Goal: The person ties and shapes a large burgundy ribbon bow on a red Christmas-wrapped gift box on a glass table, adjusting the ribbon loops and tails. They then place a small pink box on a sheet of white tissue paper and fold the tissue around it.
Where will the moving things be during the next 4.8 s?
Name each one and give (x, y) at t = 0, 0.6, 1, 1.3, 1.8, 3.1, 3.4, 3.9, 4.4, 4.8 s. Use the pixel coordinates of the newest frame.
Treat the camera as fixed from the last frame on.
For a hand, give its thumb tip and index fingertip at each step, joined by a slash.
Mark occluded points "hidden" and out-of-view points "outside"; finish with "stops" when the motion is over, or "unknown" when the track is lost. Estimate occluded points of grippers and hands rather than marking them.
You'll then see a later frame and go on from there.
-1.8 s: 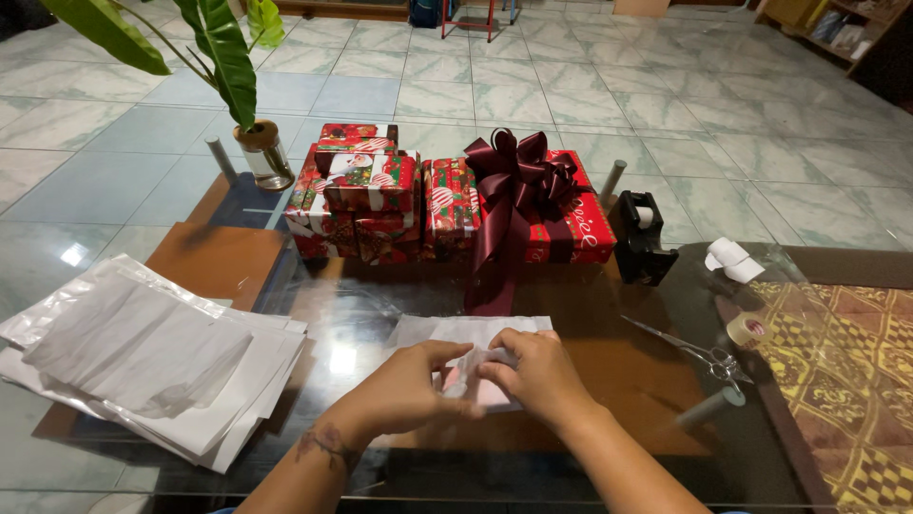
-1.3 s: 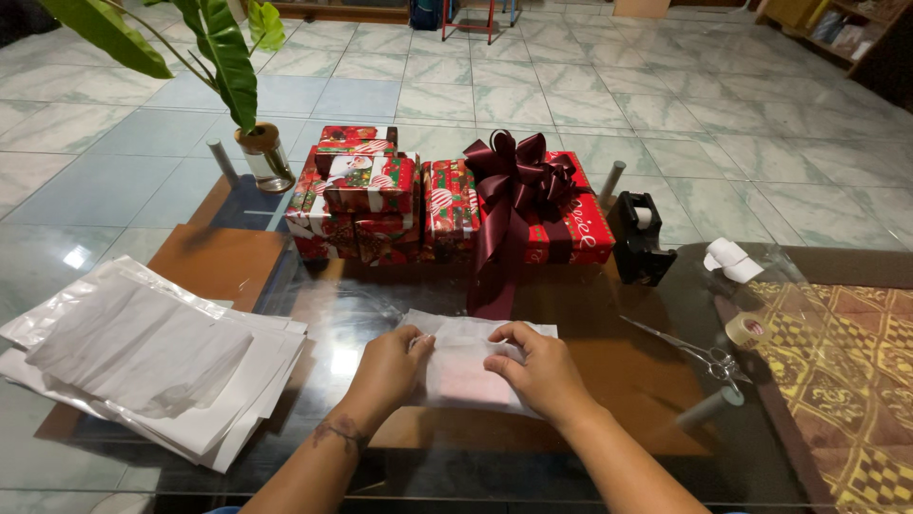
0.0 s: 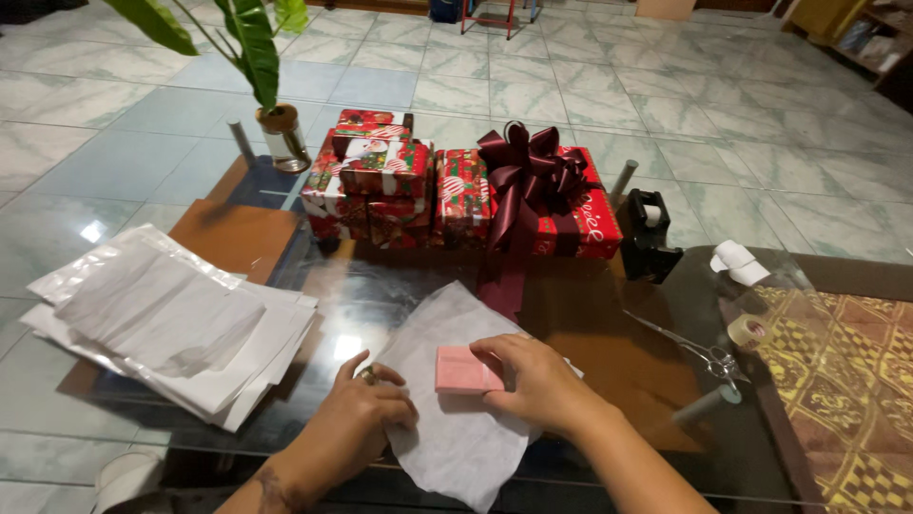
small pink box: (468, 370) (451, 370) (455, 373) (458, 376) (463, 380) (455, 376) (451, 372) (447, 365) (452, 364) (457, 365)
white tissue paper sheet: (459, 400) (454, 370) (449, 355) (448, 352) stops
left hand: (386, 422)/(406, 429) (433, 433)/(446, 415) (441, 378)/(437, 357) (449, 370)/(428, 362) (447, 367)/(435, 339) (437, 357)/(425, 311) (426, 353)/(417, 338) (434, 404)/(434, 370) (436, 368)/(430, 374) (451, 364)/(446, 342)
right hand: (489, 398)/(477, 347) (468, 402)/(462, 360) (473, 395)/(465, 362) (471, 411)/(476, 348) (487, 356)/(491, 329) (476, 347)/(477, 313) (486, 347)/(495, 335) (480, 404)/(474, 364) (476, 373)/(479, 367) (472, 374)/(471, 350)

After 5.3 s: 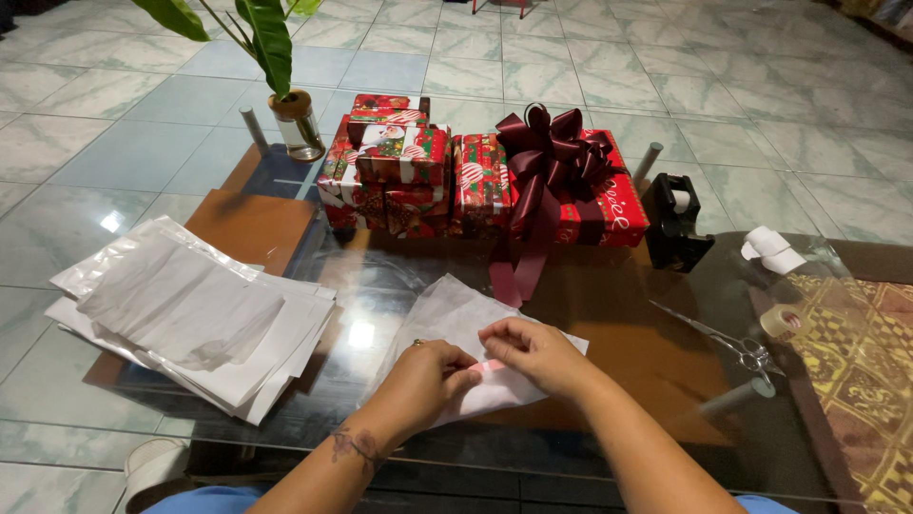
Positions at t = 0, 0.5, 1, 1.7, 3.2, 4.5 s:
left hand: (480, 374)/(473, 366) (472, 370)/(470, 364) (465, 367)/(469, 360) (466, 376)/(459, 365) (467, 361)/(465, 352) (473, 359)/(466, 347)
right hand: (489, 346)/(483, 339) (493, 375)/(490, 354) (485, 367)/(484, 351) (618, 250)/(611, 251) (697, 236)/(696, 237) (497, 332)/(497, 339)

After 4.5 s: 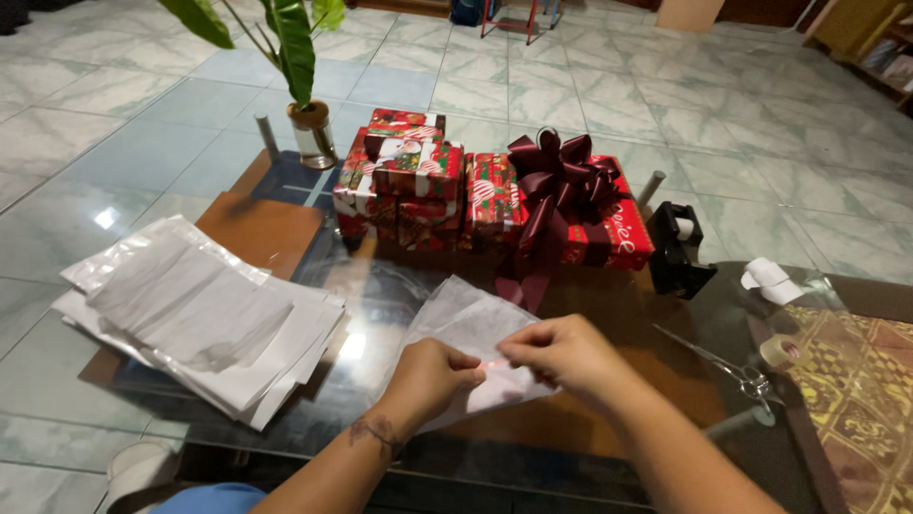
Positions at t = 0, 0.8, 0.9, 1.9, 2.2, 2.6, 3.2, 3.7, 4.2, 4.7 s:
small pink box: (492, 374) (477, 385) (476, 386) (485, 377) (474, 378) (466, 373) (474, 367) (490, 375) (495, 367) (523, 385)
white tissue paper sheet: (471, 351) (479, 349) (478, 350) (480, 345) (472, 346) (461, 351) (470, 365) (470, 364) (495, 373) (516, 387)
left hand: (482, 376)/(474, 364) (475, 374)/(475, 365) (475, 374)/(475, 366) (481, 372)/(470, 338) (476, 373)/(468, 333) (446, 330)/(403, 285) (445, 365)/(444, 357) (490, 396)/(495, 388) (481, 409)/(482, 353) (485, 406)/(504, 386)
right hand: (507, 350)/(505, 357) (484, 364)/(484, 369) (484, 365)/(485, 369) (482, 368)/(515, 346) (481, 367)/(483, 358) (479, 352)/(481, 330) (476, 403)/(470, 384) (497, 463)/(489, 391) (554, 389)/(524, 377) (542, 427)/(533, 382)

